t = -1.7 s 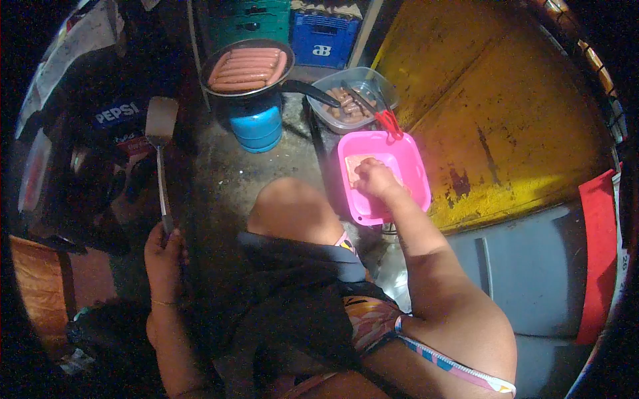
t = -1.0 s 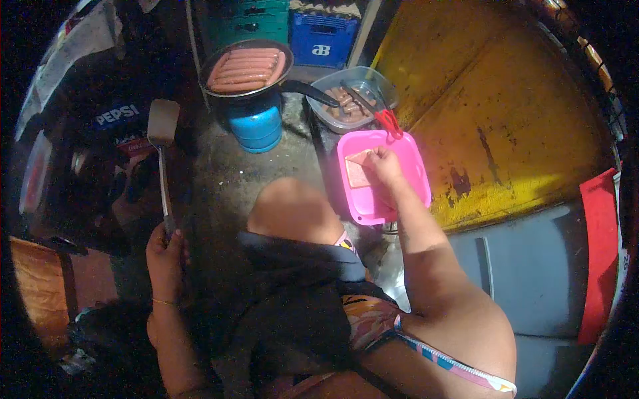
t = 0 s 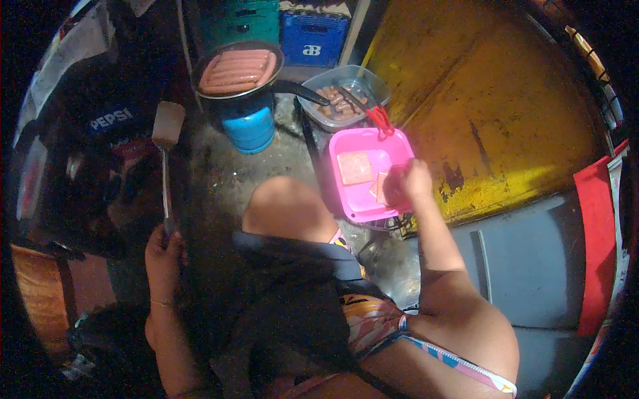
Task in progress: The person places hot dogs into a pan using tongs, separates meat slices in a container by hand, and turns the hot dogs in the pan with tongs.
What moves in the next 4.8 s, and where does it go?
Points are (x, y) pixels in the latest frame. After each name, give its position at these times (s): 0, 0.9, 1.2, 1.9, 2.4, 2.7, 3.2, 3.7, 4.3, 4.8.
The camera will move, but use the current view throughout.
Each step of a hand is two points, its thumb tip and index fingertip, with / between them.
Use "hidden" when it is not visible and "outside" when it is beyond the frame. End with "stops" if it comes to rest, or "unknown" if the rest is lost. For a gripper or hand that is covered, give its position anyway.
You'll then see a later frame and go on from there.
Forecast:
square pink meat slice: (353, 168) (353, 168) (353, 168) (353, 168) (345, 168) (345, 169) (345, 168) (345, 165) (346, 159) (369, 176)
right hand: (402, 171)/(410, 166) (351, 183)/(351, 179) (351, 183)/(350, 180) (353, 170)/(349, 153) (352, 167)/(348, 156) (350, 160)/(346, 155) (348, 162)/(346, 159) (347, 163)/(343, 160) (349, 167)/(348, 163) (379, 176)/(379, 173)

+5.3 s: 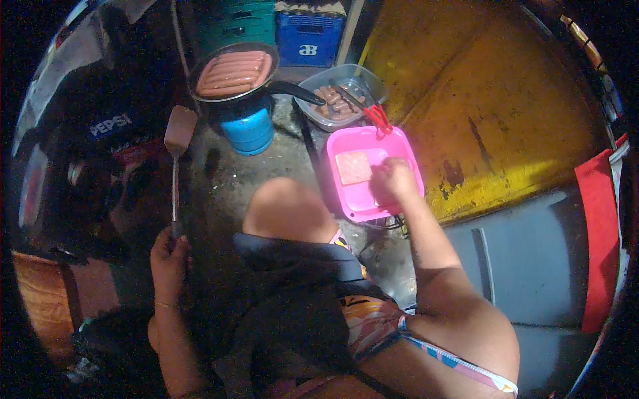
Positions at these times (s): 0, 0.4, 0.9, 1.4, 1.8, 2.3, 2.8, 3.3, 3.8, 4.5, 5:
square pink meat slice: (352, 168) (352, 168) (352, 168) (352, 168) (352, 168) (352, 168) (350, 166) (347, 160) (366, 169) hidden hidden
right hand: (380, 171)/(386, 167) (351, 182)/(350, 175) (350, 183)/(349, 178) (368, 168)/(370, 166) (366, 169)/(370, 167) (364, 168)/(370, 164) (360, 157)/(365, 166) (353, 152)/(355, 152) (365, 155)/(366, 157) (364, 180)/(360, 174) (362, 178)/(362, 174)

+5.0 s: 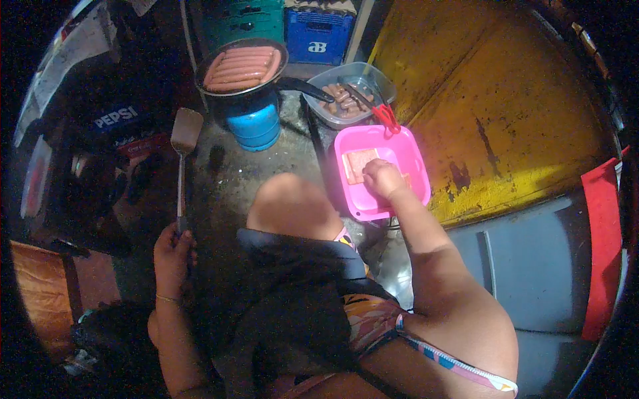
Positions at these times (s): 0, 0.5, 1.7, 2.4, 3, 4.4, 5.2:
metal spatula with dark handle: (182, 172) (184, 171) (189, 171) (190, 171) (190, 171) (189, 175) (194, 174)
square pink meat slice: (360, 165) (366, 152) (392, 176) hidden hidden hidden hidden
square pink meat slice: hidden (363, 167) (363, 167) (360, 165) (366, 142) hidden hidden
right hand: (368, 177)/(368, 173) (380, 147)/(380, 151) (383, 160)/(385, 157) (371, 177)/(367, 165) (376, 137)/(377, 138) (367, 178)/(365, 175) (368, 147)/(368, 148)

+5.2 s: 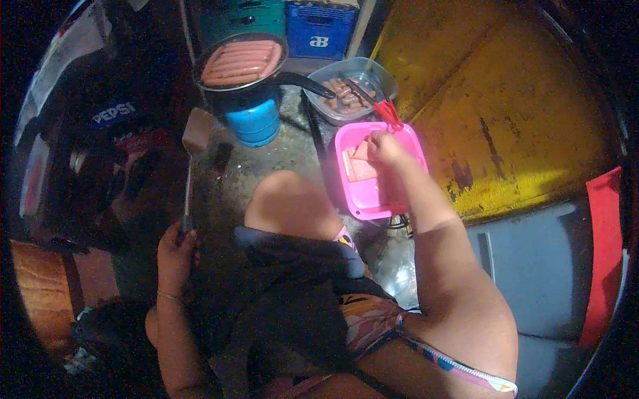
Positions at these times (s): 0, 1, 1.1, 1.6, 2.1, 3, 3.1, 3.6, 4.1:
square pink meat slice: (364, 153) (365, 148) (365, 144) (374, 139) (403, 162) hidden hidden hidden hidden
right hand: (370, 144)/(370, 145) (373, 134)/(371, 135) (375, 131)/(375, 132) (387, 130)/(387, 132) (420, 149)/(415, 148) (371, 160)/(382, 151) (369, 158)/(379, 150) (371, 155)/(374, 150) (370, 158)/(373, 151)

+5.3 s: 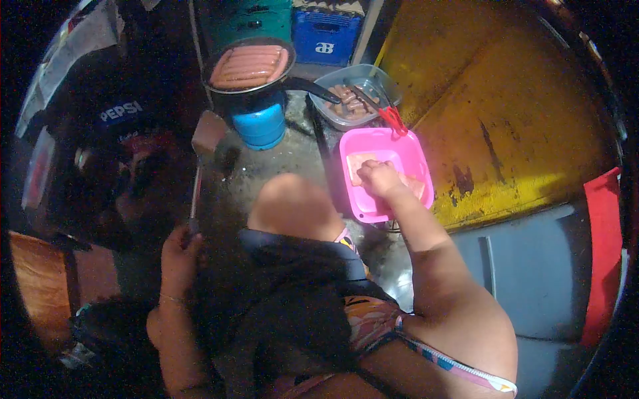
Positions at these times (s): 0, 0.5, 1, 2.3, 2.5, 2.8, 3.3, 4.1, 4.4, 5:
square pink meat slice: (359, 165) (359, 165) (359, 165) (359, 168) (361, 168) (363, 176) (396, 187) hidden hidden hidden
right hand: (367, 182)/(363, 175) (366, 169)/(366, 155) (370, 169)/(369, 156) (371, 161)/(369, 156) (371, 162)/(370, 157) (375, 185)/(374, 179) (411, 181)/(414, 178) (366, 171)/(366, 156) (361, 165)/(368, 155) (367, 158)/(372, 159)

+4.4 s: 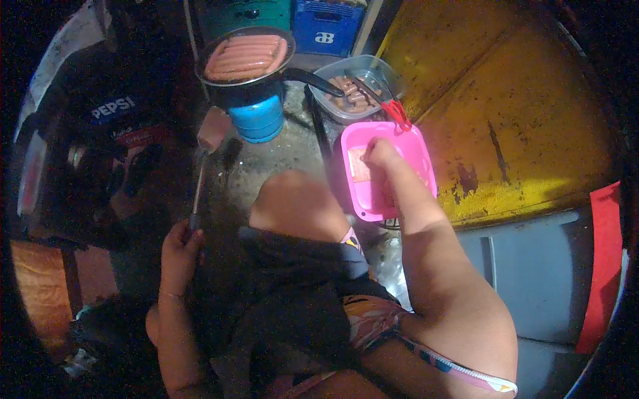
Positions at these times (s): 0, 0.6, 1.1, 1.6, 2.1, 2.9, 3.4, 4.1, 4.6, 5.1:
square pink meat slice: (359, 166) (362, 165) (363, 167) (366, 176) (400, 178) (389, 176) (400, 194) hidden hidden hidden
right hand: (363, 160)/(370, 150) (369, 152)/(374, 153) (370, 161)/(373, 160) (364, 174)/(368, 174) (405, 163)/(407, 159) (399, 161)/(400, 159) (400, 176)/(407, 168) (362, 166)/(373, 153) (359, 162)/(368, 156) (368, 162)/(373, 156)

